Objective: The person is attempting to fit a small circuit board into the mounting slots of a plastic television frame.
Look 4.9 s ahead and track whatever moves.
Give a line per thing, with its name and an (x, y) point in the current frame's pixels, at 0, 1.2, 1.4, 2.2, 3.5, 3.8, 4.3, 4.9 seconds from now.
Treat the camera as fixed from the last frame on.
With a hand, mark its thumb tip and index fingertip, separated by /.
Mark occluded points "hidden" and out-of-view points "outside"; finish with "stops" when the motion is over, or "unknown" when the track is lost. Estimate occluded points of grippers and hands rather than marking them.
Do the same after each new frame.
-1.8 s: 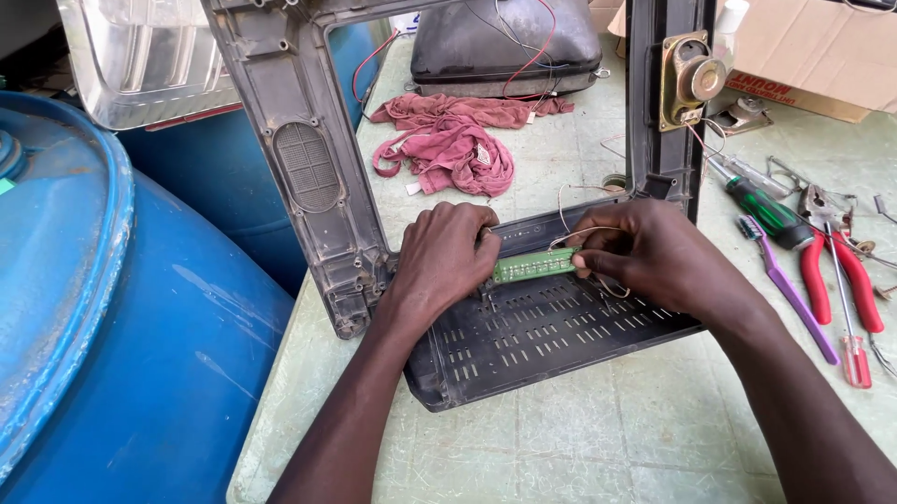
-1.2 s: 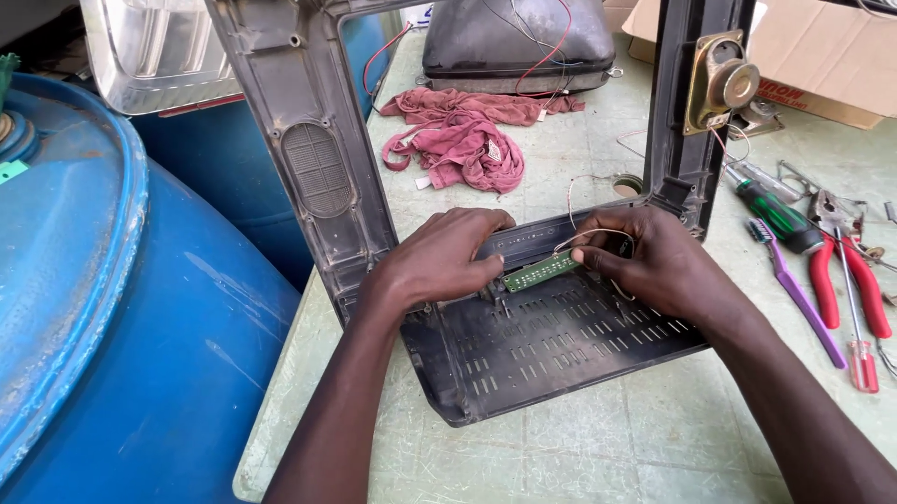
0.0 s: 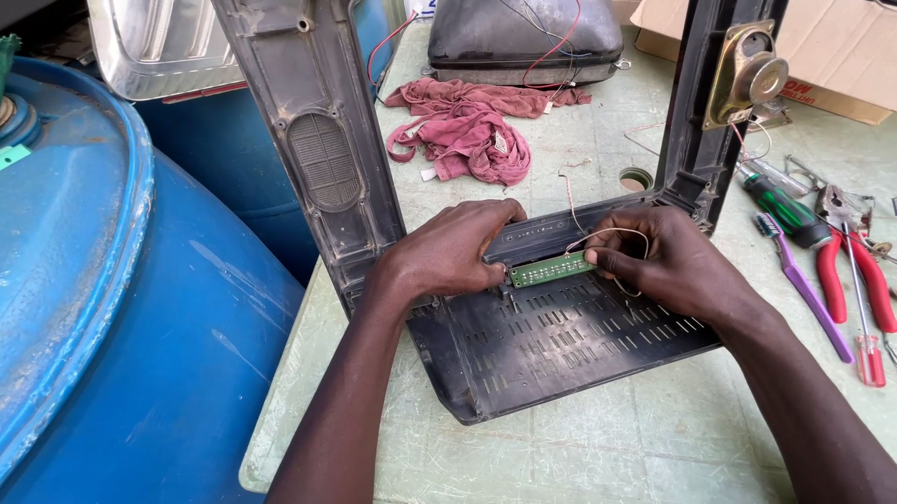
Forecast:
left hand: (495, 273)/(519, 231) (506, 266)/(523, 200) (507, 264)/(523, 200) (505, 269)/(525, 212) (505, 265)/(525, 203) stops
right hand: (583, 253)/(591, 268) (587, 256)/(582, 256) (585, 255)/(581, 252) (580, 269)/(578, 246) (581, 262)/(579, 253) stops

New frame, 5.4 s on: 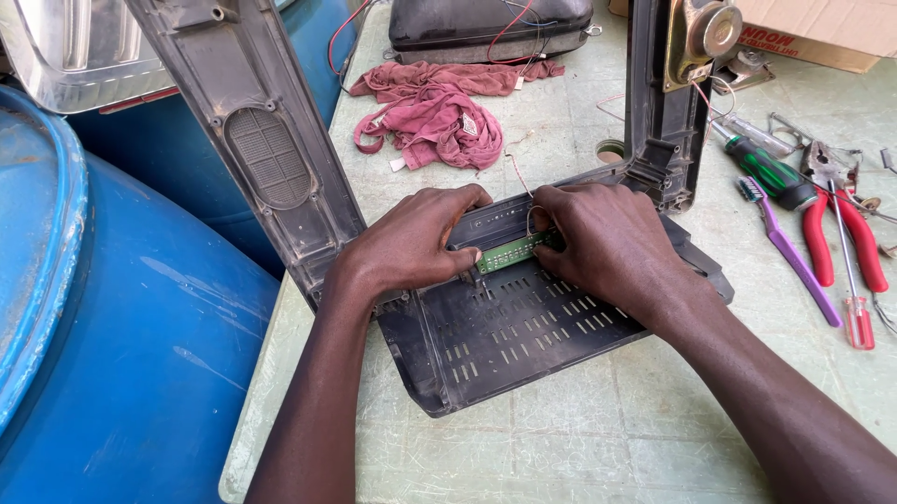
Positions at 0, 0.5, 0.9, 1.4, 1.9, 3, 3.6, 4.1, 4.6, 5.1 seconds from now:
small green circuit board with wire: (514, 252) (525, 221) (527, 210) (527, 220) (557, 182) (550, 193) (546, 183) (565, 167) (557, 180) (523, 213)
black plastic television frame: (505, 220) (507, 238) stops
left hand: (474, 248)/(491, 187) (495, 228)/(503, 210) (495, 194)/(509, 189) (513, 186)/(525, 179) (499, 174)/(516, 140) (542, 201)/(567, 177) (529, 199)/(545, 163) (463, 204)/(479, 151) (330, 270)/(331, 184) (340, 351)/(299, 251)
right hand: (542, 249)/(551, 230) (552, 234)/(546, 198) (616, 159)/(543, 182) (539, 233)/(523, 173) (563, 197)/(560, 133) (562, 184)/(562, 172) (555, 192)/(547, 194) (573, 179)/(571, 193) (558, 189)/(570, 215) (534, 226)/(531, 227)

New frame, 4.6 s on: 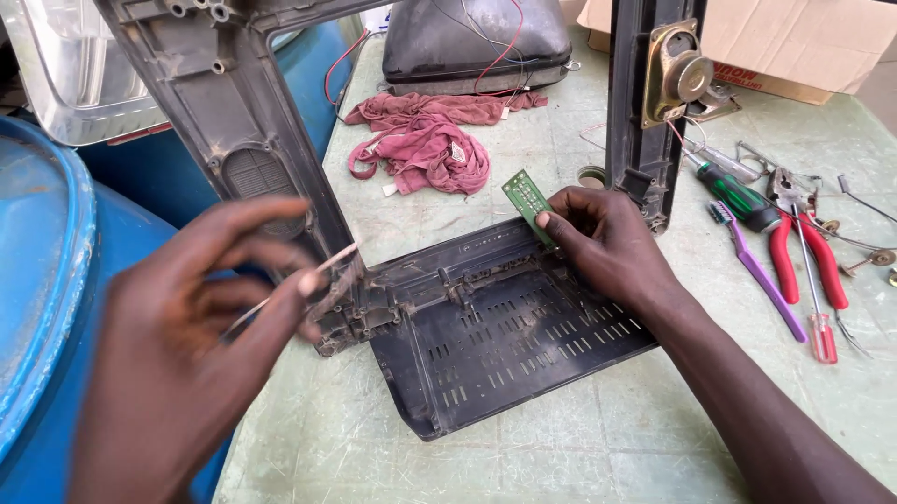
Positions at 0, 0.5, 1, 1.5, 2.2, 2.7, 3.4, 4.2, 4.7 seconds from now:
small green circuit board with wire: (533, 207) (505, 236) (500, 241) (490, 277) (489, 276) (492, 274) (500, 267) stops
black plastic television frame: (484, 252) (484, 252) (484, 252) (484, 252) (474, 245) (474, 246) (487, 239) (508, 242) (495, 243)
left hand: (321, 292)/(323, 212) (329, 368)/(292, 274) (464, 231)/(482, 219) (464, 245)/(467, 253) (460, 276)/(460, 260) (466, 280)/(466, 243) (464, 286)/(472, 225) (471, 285)/(476, 237) (472, 283)/(471, 230)
right hand: (537, 214)/(549, 238) (515, 249)/(512, 249) (517, 249)/(511, 238) (508, 275)/(503, 267) (511, 270)/(513, 257) (508, 270)/(514, 262) (555, 241)/(542, 232) (548, 255)/(540, 240) (541, 254)/(522, 213)

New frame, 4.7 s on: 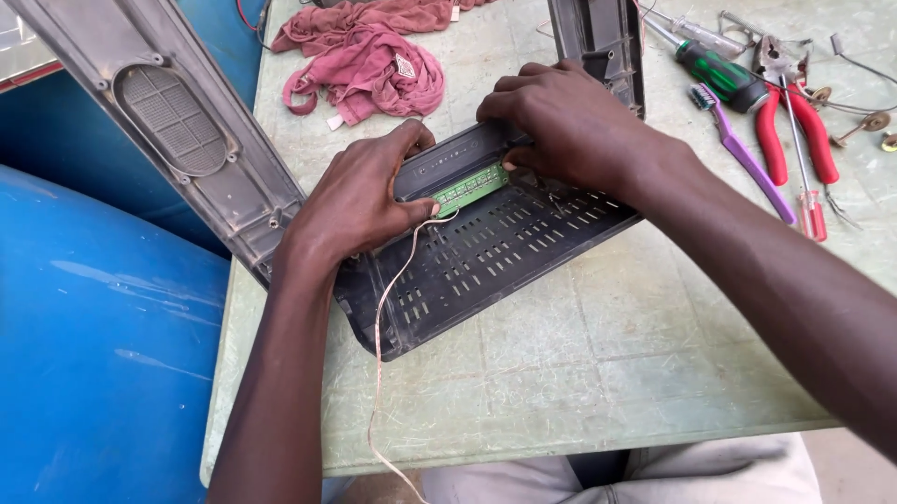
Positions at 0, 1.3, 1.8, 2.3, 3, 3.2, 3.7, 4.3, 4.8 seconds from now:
black plastic television frame: (451, 157) (439, 149) (441, 149) (454, 149) (459, 150) (457, 150) (453, 150) (472, 142) (478, 138)
left hand: (437, 209)/(428, 150) (423, 201)/(429, 132) (423, 205)/(429, 147) (424, 205)/(431, 149) (422, 205)/(432, 152) (424, 203)/(435, 147) (423, 203)/(433, 151) (465, 177)/(459, 145) (470, 177)/(464, 141)

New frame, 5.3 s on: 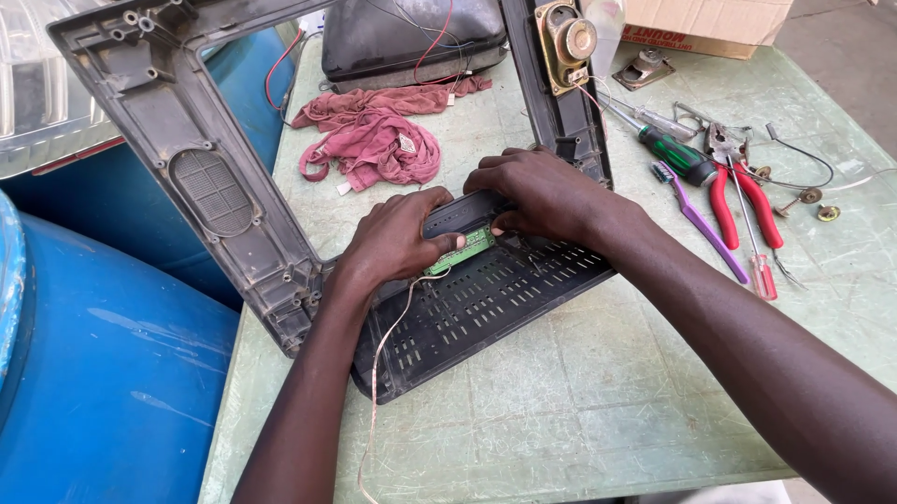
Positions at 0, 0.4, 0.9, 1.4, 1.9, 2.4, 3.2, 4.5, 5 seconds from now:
small green circuit board with wire: (461, 251) (460, 253) (459, 252) (457, 252) (456, 255) (446, 263) stops
black plastic television frame: (458, 214) (456, 215) (455, 215) (452, 217) (451, 218) (447, 226) (454, 223) (445, 229) (445, 232)
thin black wire with connector: (814, 157) (814, 157) (814, 157) (814, 157) (814, 157) (814, 157) (814, 157) (744, 100) (744, 110)
left hand: (460, 243)/(453, 209) (458, 241)/(454, 209) (458, 242)/(452, 208) (458, 243)/(452, 210) (460, 243)/(454, 209) (454, 254)/(438, 214) (460, 246)/(442, 209) (455, 247)/(439, 218) (453, 248)/(436, 224)
right hand: (492, 231)/(470, 198) (484, 241)/(467, 201) (477, 252)/(465, 205) (477, 252)/(463, 203) (478, 251)/(461, 203) (634, 219)/(628, 154) (743, 219)/(766, 234) (740, 78)/(736, 78) (768, 171)/(747, 179)

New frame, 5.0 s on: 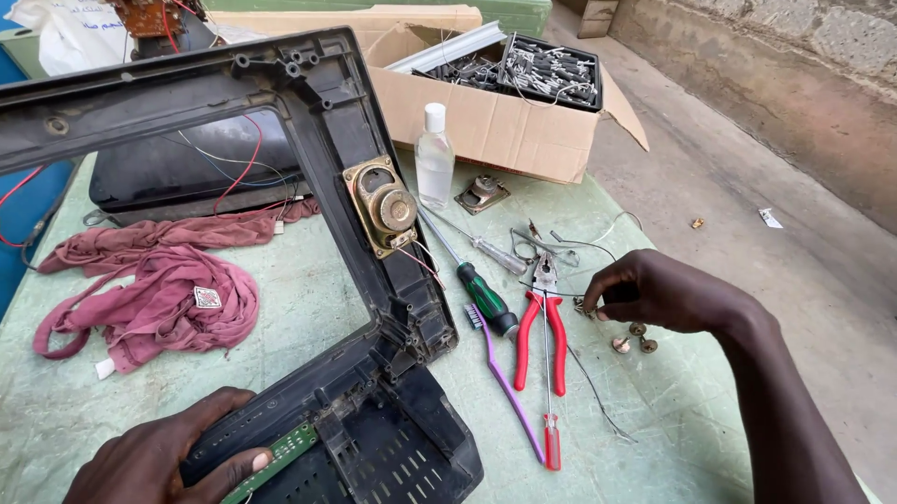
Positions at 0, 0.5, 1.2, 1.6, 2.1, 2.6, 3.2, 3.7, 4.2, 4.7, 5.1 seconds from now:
black plastic television frame: (262, 416) (264, 418) (269, 417) (259, 418) (266, 412) (254, 426) (256, 424) (255, 425) (264, 428) (261, 434) (258, 437)
small screw: hidden (583, 310) (527, 331) (292, 458) (287, 454) (297, 442) (296, 448) hidden hidden hidden hidden
left hand: (269, 444)/(252, 401) (272, 450)/(263, 391) (275, 461)/(259, 397) (258, 463)/(257, 402) (266, 455)/(269, 399) (254, 464)/(255, 402) (258, 463)/(257, 403) (259, 465)/(255, 402) (257, 480)/(252, 414) (250, 490)/(240, 431) (248, 498)/(238, 436)
right hand: (600, 311)/(584, 317) (584, 311)/(581, 319) (532, 345)/(517, 336) (308, 460)/(295, 470) (294, 448)/(286, 457) (303, 442)/(323, 437) (307, 451)/(311, 441) (309, 444)/(310, 435) (318, 450)/(315, 437) (318, 454)/(319, 443) (315, 459)/(315, 447)

